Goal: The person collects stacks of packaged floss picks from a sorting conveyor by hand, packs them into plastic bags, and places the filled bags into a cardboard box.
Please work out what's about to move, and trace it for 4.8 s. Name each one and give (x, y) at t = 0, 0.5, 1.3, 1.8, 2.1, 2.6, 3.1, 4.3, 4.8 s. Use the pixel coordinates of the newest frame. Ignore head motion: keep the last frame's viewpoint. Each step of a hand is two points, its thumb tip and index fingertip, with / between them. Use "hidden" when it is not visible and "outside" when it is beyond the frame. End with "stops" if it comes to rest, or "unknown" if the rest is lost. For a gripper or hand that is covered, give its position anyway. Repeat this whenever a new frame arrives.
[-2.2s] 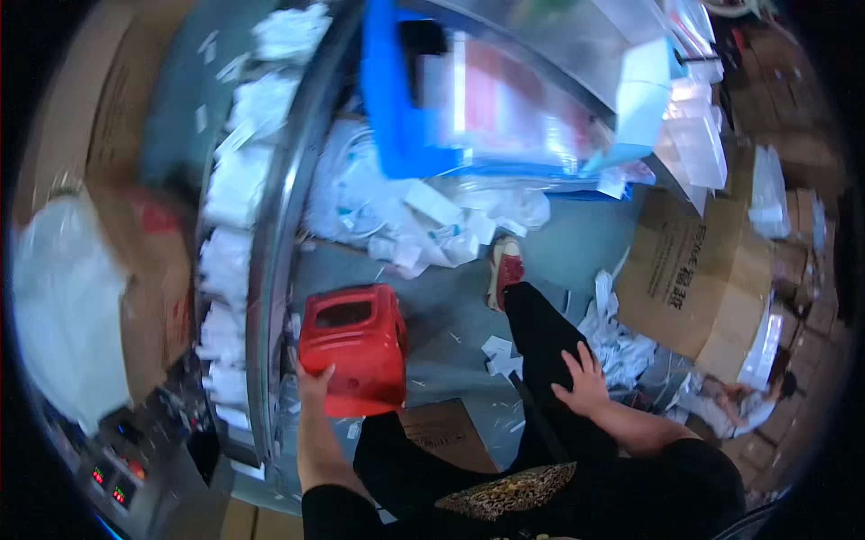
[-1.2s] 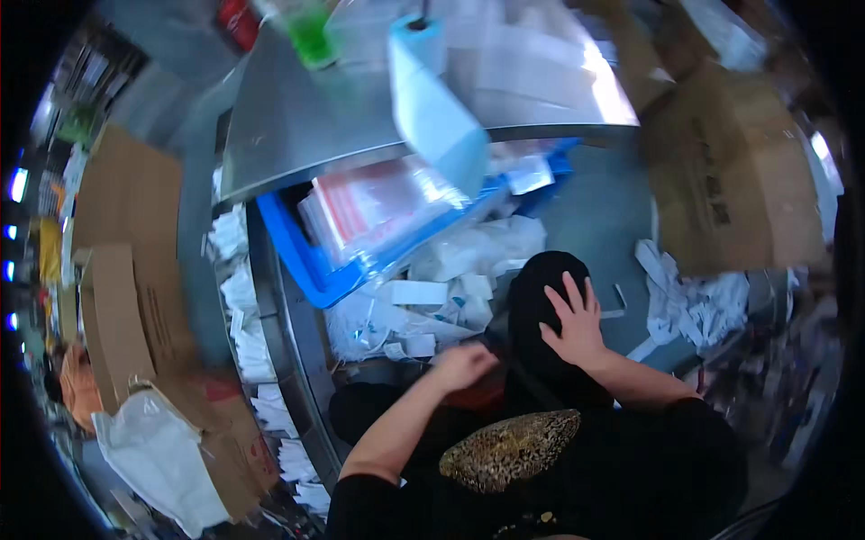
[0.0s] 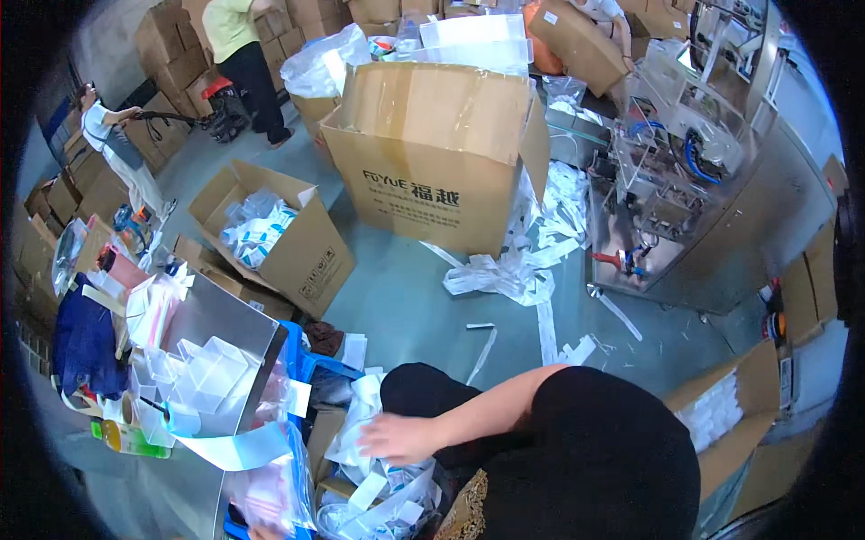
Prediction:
clear plastic bag: hidden (331, 529) (364, 516) outside outside outside outside outside outside
stack of white floss pick packets: hidden hidden hidden (210, 528) (210, 528) (212, 525) (216, 519) (219, 522) (194, 504)
left hand: (262, 517)/(254, 516) (342, 526)/(343, 511) (367, 531)/(371, 531) outside outside outside outside outside outside
right hand: (397, 464)/(363, 457) (364, 512)/(334, 501) (350, 494)/(353, 488) outside outside (202, 519)/(194, 515) (226, 529)/(205, 509) (235, 525)/(210, 518) (199, 511)/(175, 491)

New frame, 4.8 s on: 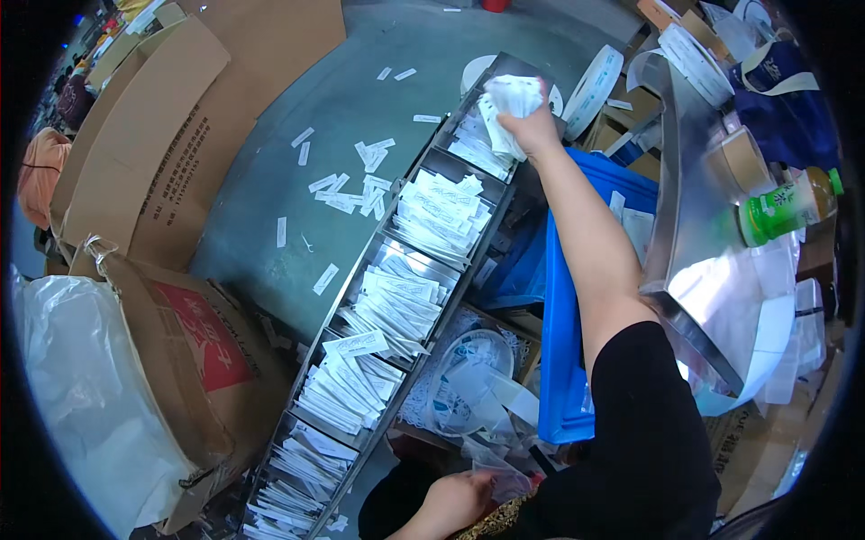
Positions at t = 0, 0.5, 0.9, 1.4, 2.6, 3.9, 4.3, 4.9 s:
clear plastic bag: (503, 477) (394, 447) (661, 462) (655, 482) (621, 523) (575, 489) (554, 484) (527, 448)
stack of white floss pick packets: (511, 108) (516, 466) (652, 505) (619, 528) outside (568, 499) (552, 488) (519, 445)
left hand: (491, 489)/(489, 483) (417, 470)/(452, 435) (635, 499)/(643, 477) (627, 511)/(631, 495) (621, 494)/(634, 463) (561, 513)/(590, 491) (528, 475)/(544, 442) (534, 483)/(551, 446)
right hand: (501, 114)/(533, 78) (507, 500)/(540, 417) (622, 536)/(666, 482) outside/(640, 521) outside/(649, 528) (555, 492)/(555, 480) (572, 502)/(567, 492) (466, 161)/(476, 136)

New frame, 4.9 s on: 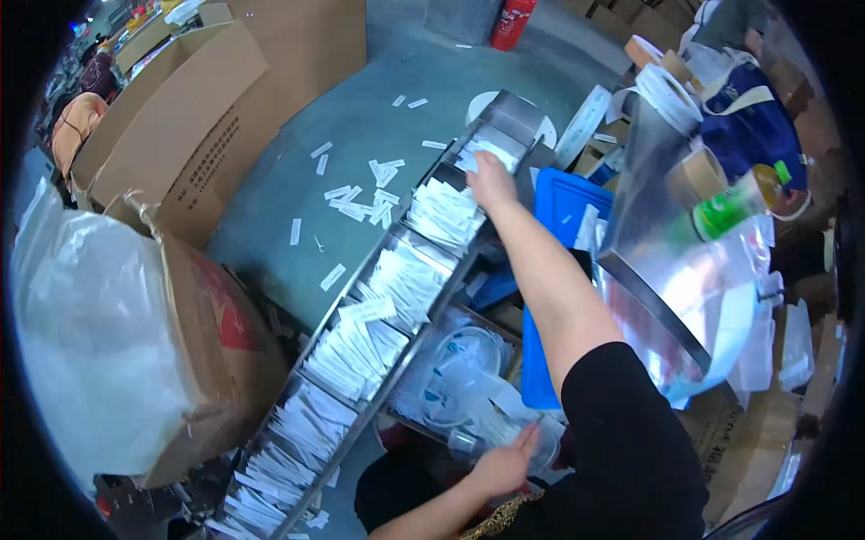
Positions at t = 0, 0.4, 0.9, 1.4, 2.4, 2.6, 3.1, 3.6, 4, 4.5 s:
clear plastic bag: (514, 431) (487, 445) (489, 448) (491, 449) (617, 463) (615, 466) (612, 480) (600, 479) (583, 488) (600, 509)
stack of white floss pick packets: (506, 428) (482, 445) (483, 447) (484, 448) (600, 467) (608, 464) (604, 480) (593, 481) (584, 486) (612, 512)
stack of white floss pick packets: (485, 155) (474, 156) (468, 164) (461, 166) (643, 490) (632, 516) outside (614, 536) outside outside
left hand: (521, 466)/(536, 429) (497, 463)/(521, 452) (502, 465)/(524, 456) (505, 466)/(525, 457) (617, 471)/(623, 449) (617, 485)/(617, 468) (611, 496)/(614, 484) (602, 493)/(603, 480) (570, 496)/(590, 470) (593, 538)/(625, 519)
right hand: (468, 175)/(478, 155) (465, 171)/(494, 142) (460, 174)/(466, 158) (461, 189)/(456, 168) (606, 497)/(636, 452) (596, 525)/(642, 485) (577, 536)/(623, 504) (574, 533)/(608, 500) (602, 535)/(600, 508) (575, 535)/(582, 503)

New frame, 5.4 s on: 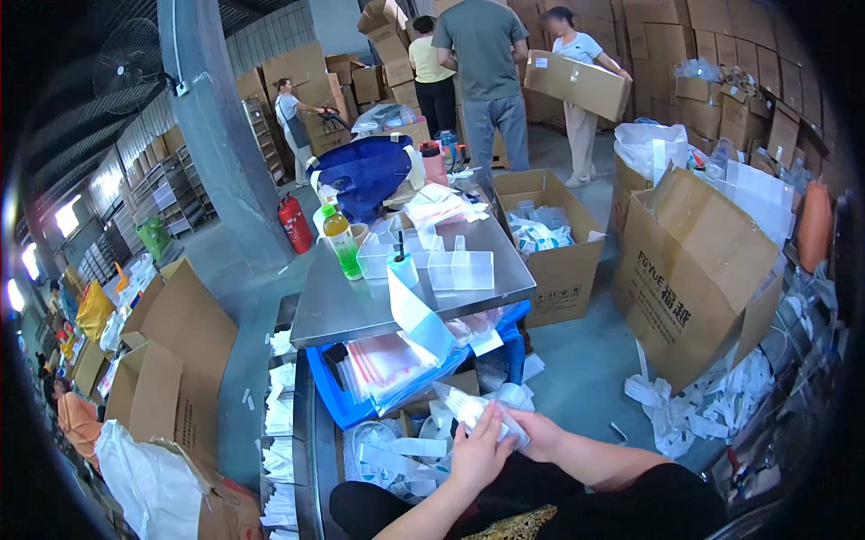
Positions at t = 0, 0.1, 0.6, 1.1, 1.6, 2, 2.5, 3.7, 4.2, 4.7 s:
clear plastic bag: (478, 413) (479, 418) (500, 421) (477, 422) (491, 433) (498, 459) (511, 455) (503, 473) (490, 457) (497, 452)
left hand: (521, 447)/(503, 413) (532, 444)/(503, 408) (509, 432)/(498, 410) (480, 436)/(480, 407) (486, 440)/(484, 404) (492, 448)/(499, 414) (525, 447)/(512, 407) (463, 474)/(476, 469) (463, 457)/(483, 447) (462, 451)/(483, 437)
right hand: (508, 409)/(490, 413) (514, 408)/(498, 413) (523, 418)/(517, 412) (487, 411)/(492, 405) (521, 437)/(509, 423) (527, 438)/(519, 438) (566, 435)/(561, 433) (522, 476)/(527, 471) (500, 479)/(492, 449) (500, 460)/(490, 430)

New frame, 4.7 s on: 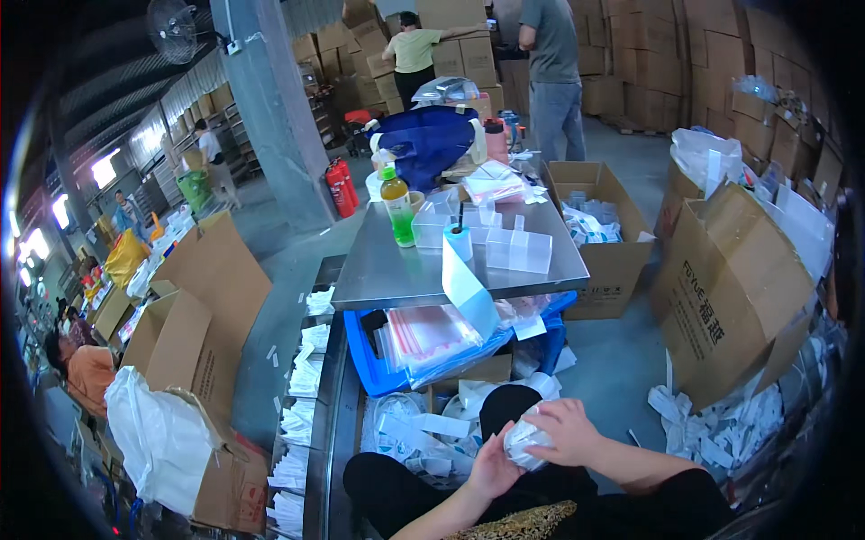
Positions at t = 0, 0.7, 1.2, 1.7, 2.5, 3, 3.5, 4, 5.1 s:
clear plastic bag: (528, 440) (543, 440) (531, 439) (532, 439) (526, 436) (528, 435) (530, 438) (533, 435) (544, 462)
left hand: (492, 434)/(515, 422) (514, 433)/(511, 423) (519, 435)/(515, 443) (529, 442)/(524, 448) (518, 428)/(513, 433) (520, 427)/(516, 428) (514, 427)/(516, 404) (526, 452)/(536, 441) (546, 448)/(546, 438)
right hand: (533, 448)/(529, 416) (547, 431)/(551, 419) (548, 451)/(538, 444) (540, 451)/(523, 441) (537, 444)/(531, 438) (538, 442)/(536, 436) (537, 437)/(533, 430) (540, 436)/(536, 432) (561, 448)/(562, 438)

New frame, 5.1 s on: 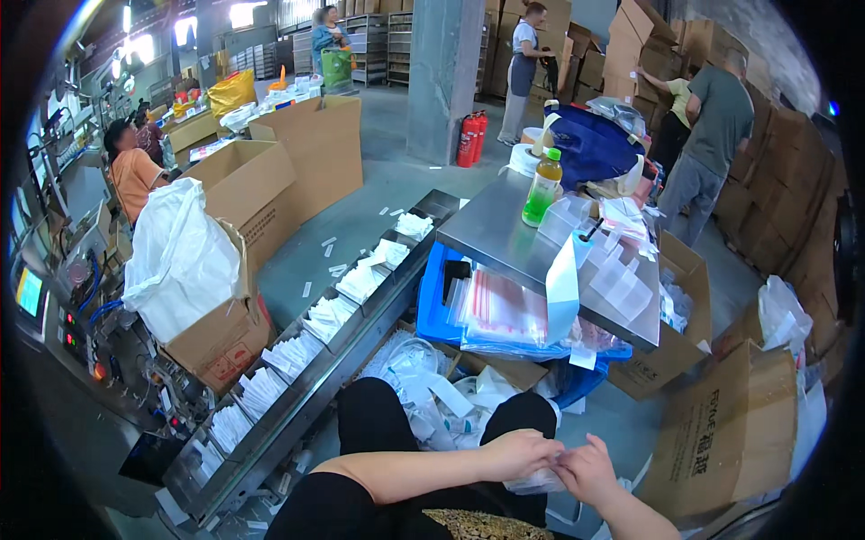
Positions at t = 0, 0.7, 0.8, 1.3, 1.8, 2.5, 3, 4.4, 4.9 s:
clear plastic bag: (538, 477) (537, 475) (537, 476) (510, 495) (495, 487) (477, 418) (297, 455) hidden hidden
left hand: (548, 465)/(554, 457) (531, 480)/(535, 472) (520, 478)/(525, 472) (510, 532)/(544, 493) (502, 503)/(503, 506) (445, 385)/(454, 394) (316, 480)/(287, 459) outside outside
right hand: (558, 472)/(566, 464) (545, 483)/(546, 477) (557, 484)/(560, 479) (555, 508)/(557, 501) (510, 518)/(519, 509) (531, 464)/(544, 432) (392, 433)/(374, 400) (463, 422)/(461, 407) (464, 377)/(463, 369)

